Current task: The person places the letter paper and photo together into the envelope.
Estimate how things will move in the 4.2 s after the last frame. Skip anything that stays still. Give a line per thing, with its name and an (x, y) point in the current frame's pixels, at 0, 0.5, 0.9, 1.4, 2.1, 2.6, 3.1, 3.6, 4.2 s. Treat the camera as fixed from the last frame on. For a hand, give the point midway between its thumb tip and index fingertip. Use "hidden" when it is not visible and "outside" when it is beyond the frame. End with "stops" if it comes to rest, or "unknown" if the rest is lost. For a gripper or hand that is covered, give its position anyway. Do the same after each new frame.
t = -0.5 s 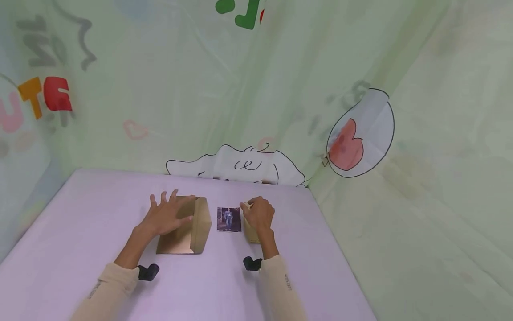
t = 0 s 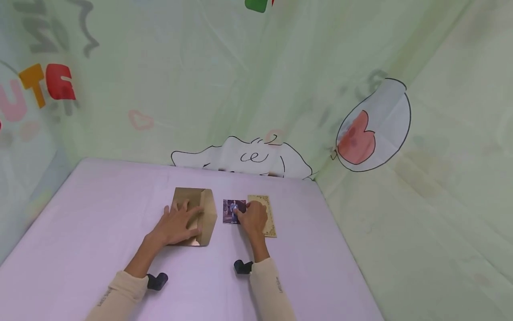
small purple photo: (234, 211) (233, 212) (231, 207) (210, 211) (200, 211) hidden hidden hidden hidden
right hand: (252, 209) (257, 206) (255, 202) (235, 205) (219, 204) (213, 204) (216, 203) (267, 200) (280, 218)

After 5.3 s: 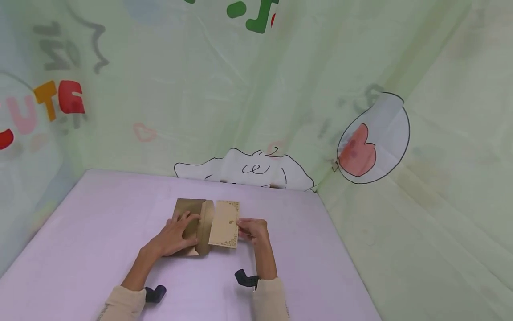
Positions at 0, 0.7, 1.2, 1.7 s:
cream letter paper with ornate border: (225, 224) (210, 224) (204, 225) (200, 225)
right hand: (249, 221) (234, 220) (222, 221) (213, 222)

